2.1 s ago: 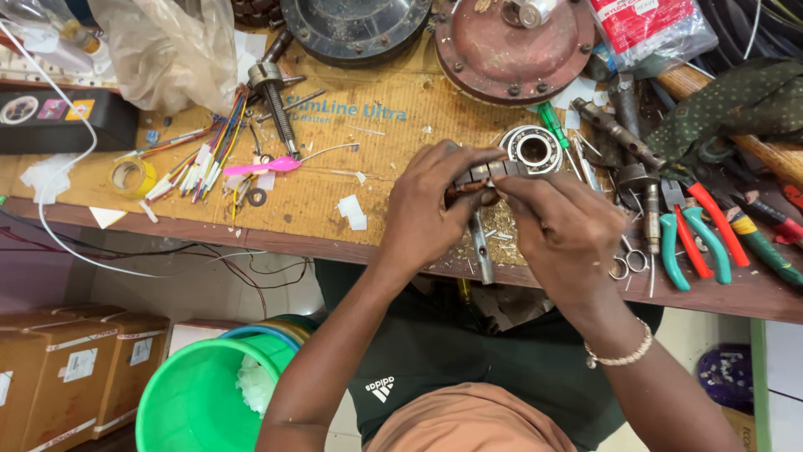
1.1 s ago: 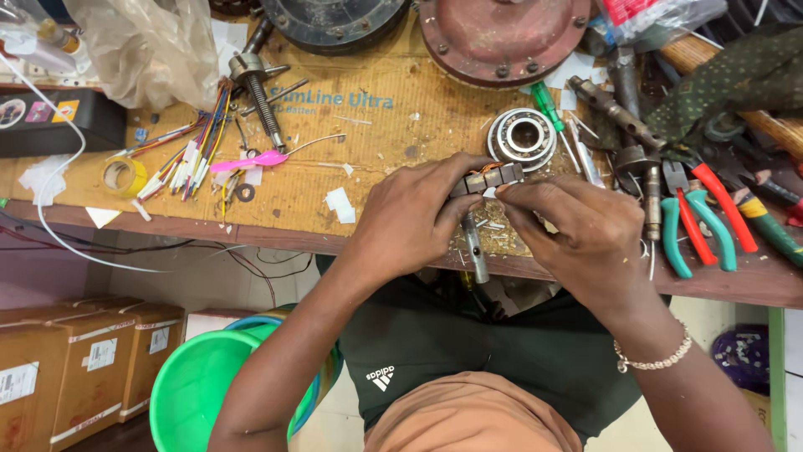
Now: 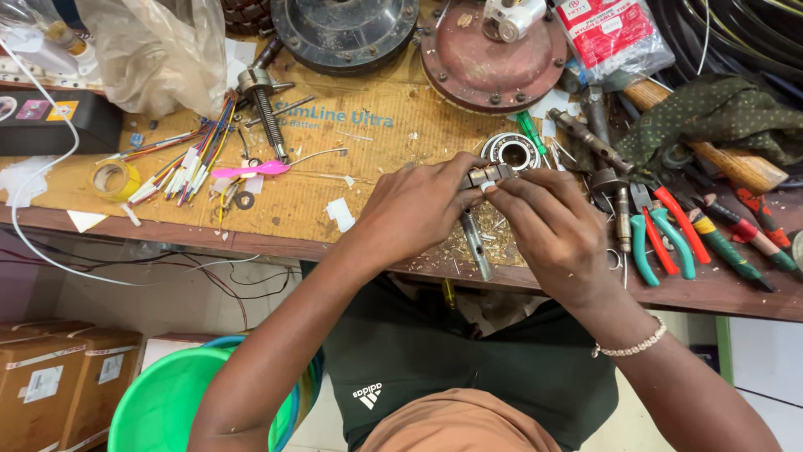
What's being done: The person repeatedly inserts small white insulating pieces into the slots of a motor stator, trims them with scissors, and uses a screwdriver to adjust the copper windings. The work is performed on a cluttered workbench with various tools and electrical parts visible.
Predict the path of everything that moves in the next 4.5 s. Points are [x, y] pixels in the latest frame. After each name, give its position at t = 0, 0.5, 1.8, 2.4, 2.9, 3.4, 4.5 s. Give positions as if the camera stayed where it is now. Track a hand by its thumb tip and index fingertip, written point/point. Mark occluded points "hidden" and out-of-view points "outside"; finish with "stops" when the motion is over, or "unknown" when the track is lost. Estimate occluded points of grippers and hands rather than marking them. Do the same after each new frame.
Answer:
copper-wound motor stator with shaft: [487, 177] [484, 180] [469, 212] [466, 210] [463, 219] [447, 178] [462, 181]
green-handled screwdriver: [533, 138] [533, 138] [533, 138] [533, 138] [533, 138] [535, 108] [548, 176]
small white insulating piece: [488, 186] hidden [475, 238] hidden hidden hidden hidden
left hand: [479, 193]/[477, 163] [473, 204]/[474, 167] [475, 239]/[452, 210] [481, 245]/[456, 221] [465, 258]/[457, 224] [440, 205]/[429, 170] [458, 215]/[458, 174]
right hand: [506, 205]/[496, 186] [494, 200]/[486, 190] [478, 235]/[483, 199] [482, 240]/[485, 212] [532, 227]/[545, 201] [557, 119]/[551, 96] [536, 184]/[559, 163]

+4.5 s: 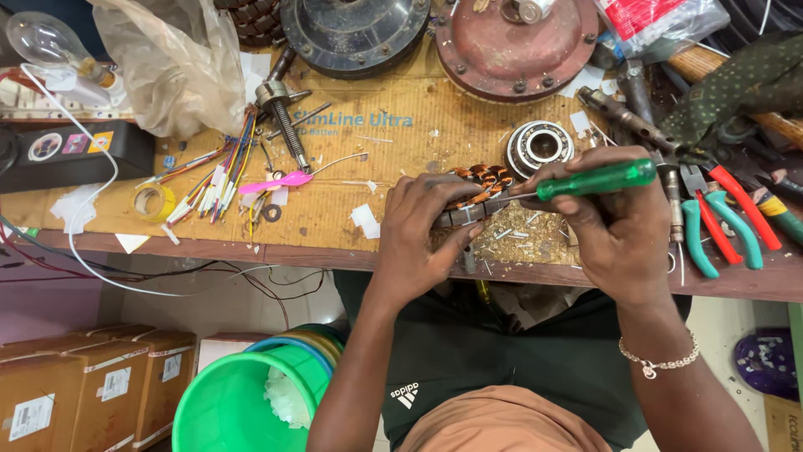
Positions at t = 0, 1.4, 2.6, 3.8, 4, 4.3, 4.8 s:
copper-wound motor stator with shaft: [477, 195] [475, 194] [479, 191] [470, 187] stops
green-handled screwdriver: [571, 185] [563, 169] [563, 258] [619, 210] [601, 213] [574, 208] [570, 200]
left hand: [475, 230]/[472, 189] [475, 231]/[480, 185] [487, 227]/[488, 180] [444, 221]/[471, 167] [440, 220]/[470, 167] [454, 219]/[472, 171] [459, 223]/[473, 171]
right hand: [557, 196]/[581, 172] [560, 177]/[571, 155] [523, 248]/[531, 231] [611, 206]/[598, 204] [591, 212]/[583, 208] [557, 212]/[555, 197] [550, 203]/[547, 189]

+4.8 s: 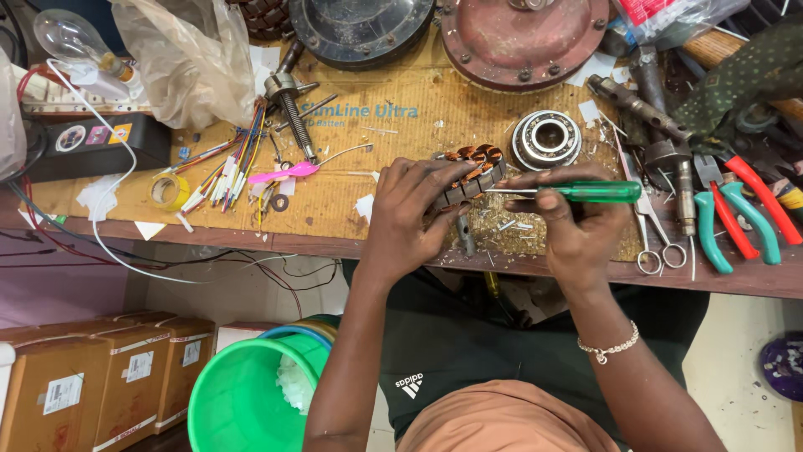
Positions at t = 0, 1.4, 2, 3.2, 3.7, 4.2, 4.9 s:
green-handled screwdriver: [576, 191] [645, 169] [644, 156] [571, 115] stops
steel scissors: [642, 205] [642, 205] [642, 205] [664, 223] [670, 348] [590, 324] [624, 303]
small white insulating piece: hidden hidden hidden hidden hidden [503, 339] [526, 307]
left hand: [457, 212]/[468, 160] [465, 220]/[459, 157] [470, 207]/[469, 162] [379, 261]/[373, 261] [385, 318]/[389, 310] [499, 336]/[502, 334] [517, 302]/[520, 294]
right hand: [545, 192]/[545, 178] [588, 180]/[592, 173] [614, 175]/[624, 169] [655, 291]/[686, 255] [606, 353]/[614, 319] [553, 374]/[548, 353] [565, 349]/[562, 319]

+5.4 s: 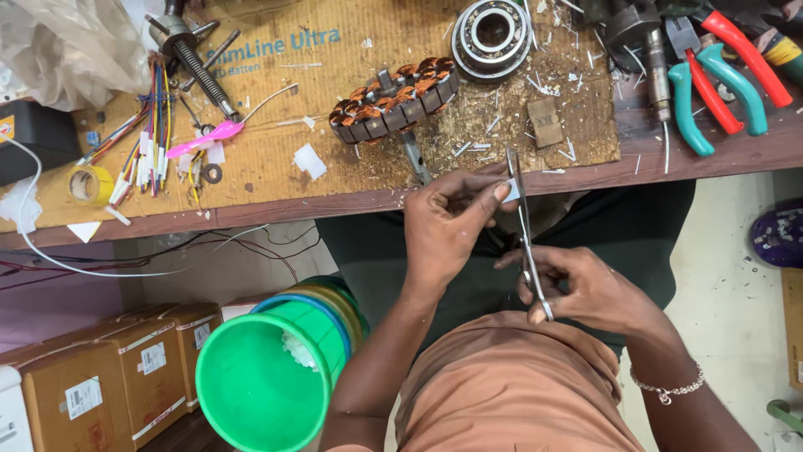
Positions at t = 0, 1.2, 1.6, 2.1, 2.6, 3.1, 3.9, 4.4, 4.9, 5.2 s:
steel scissors: [524, 232] [625, 107] [597, 93] stops
small white insulating piece: [511, 191] [501, 220] [488, 230] [476, 226] [470, 231] [448, 233] [458, 222] [482, 215] [448, 252] [439, 265]
left hand: [503, 188]/[504, 181] [489, 218]/[494, 210] [473, 228]/[475, 224] [469, 230]/[472, 223] [462, 234]/[464, 231] [443, 233]/[443, 232] [453, 229]/[442, 220] [472, 229]/[459, 219] [440, 260]/[436, 247] [434, 267]/[436, 260]
right hand: [526, 323]/[503, 269] [642, 167]/[669, 113] [526, 220]/[522, 191] [494, 241]/[490, 225] [483, 241]/[485, 227] [463, 234]/[458, 219] [465, 216]/[468, 214] [491, 202]/[500, 185] [460, 245]/[462, 237] [447, 268]/[456, 259]

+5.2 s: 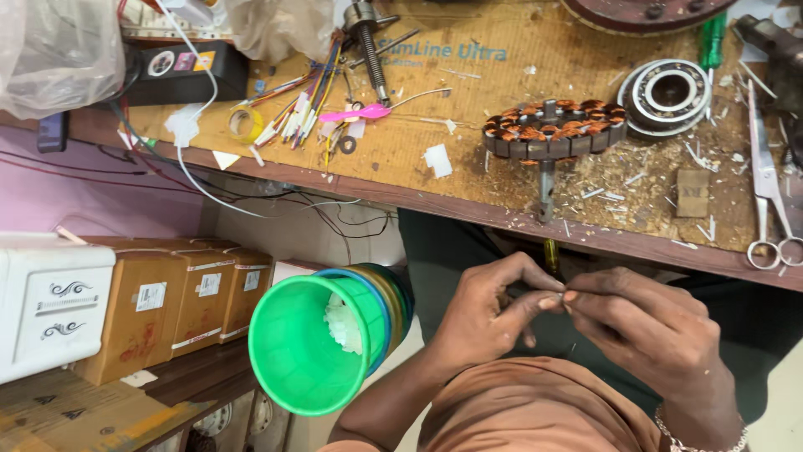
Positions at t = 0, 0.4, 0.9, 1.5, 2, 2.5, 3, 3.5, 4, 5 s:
copper-wound motor stator with shaft: [553, 129] [553, 129] [553, 129] [553, 129] [553, 129] [567, 124] [592, 126] [593, 126] [594, 128] [609, 121]
small white insulating piece: [560, 296] [567, 284] [562, 284] [574, 304] [673, 262] [605, 159] [607, 153] [606, 144] [579, 166] [638, 111]
left hand: [553, 297]/[555, 291] [552, 281]/[547, 279] [550, 276]/[550, 268] [567, 308]/[570, 286] [573, 214]/[621, 155] [575, 148]/[571, 42] [595, 146]/[617, 61] [598, 133]/[631, 59] [599, 124]/[619, 71] [619, 132]/[631, 78]
right hand: [568, 303]/[584, 297] [578, 287]/[582, 271] [563, 283]/[577, 266] [580, 295]/[582, 296] [680, 258]/[695, 244] [629, 156]/[635, 153] [619, 143]/[633, 144] [615, 141]/[626, 138] [585, 164]/[603, 157] [664, 123]/[665, 101]

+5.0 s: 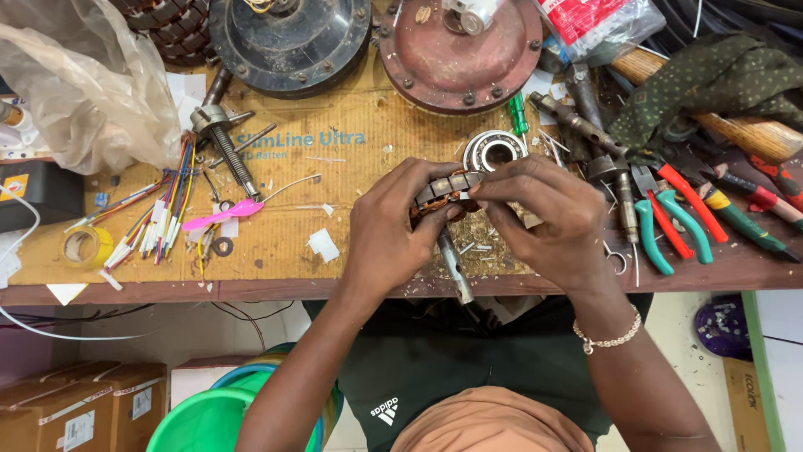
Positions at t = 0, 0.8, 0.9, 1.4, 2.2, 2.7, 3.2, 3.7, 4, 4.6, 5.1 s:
copper-wound motor stator with shaft: [448, 192] [434, 208] [431, 213] [438, 210] [460, 210] [459, 207] [455, 208] [434, 245] [416, 251] stops
small white insulating piece: [464, 196] [460, 205] [462, 207] [465, 216] [473, 211] [479, 207] [471, 212] [463, 252] [455, 267] [441, 276] [448, 286]
left hand: [456, 212]/[453, 171] [449, 222]/[455, 174] [449, 224]/[454, 175] [454, 224]/[456, 185] [467, 220]/[464, 182] [473, 216]/[465, 180] [466, 222]/[465, 177] [457, 261]/[456, 205] [447, 272]/[424, 230] [446, 275]/[419, 245] [458, 290]/[427, 260]
right hand: [485, 202]/[480, 189] [482, 212]/[474, 202] [483, 214]/[475, 203] [487, 218]/[483, 211] [503, 218]/[487, 214] [509, 217]/[489, 209] [482, 217]/[477, 208] [461, 254]/[475, 215] [457, 265]/[456, 224] [446, 277]/[445, 240] [456, 283]/[453, 252]

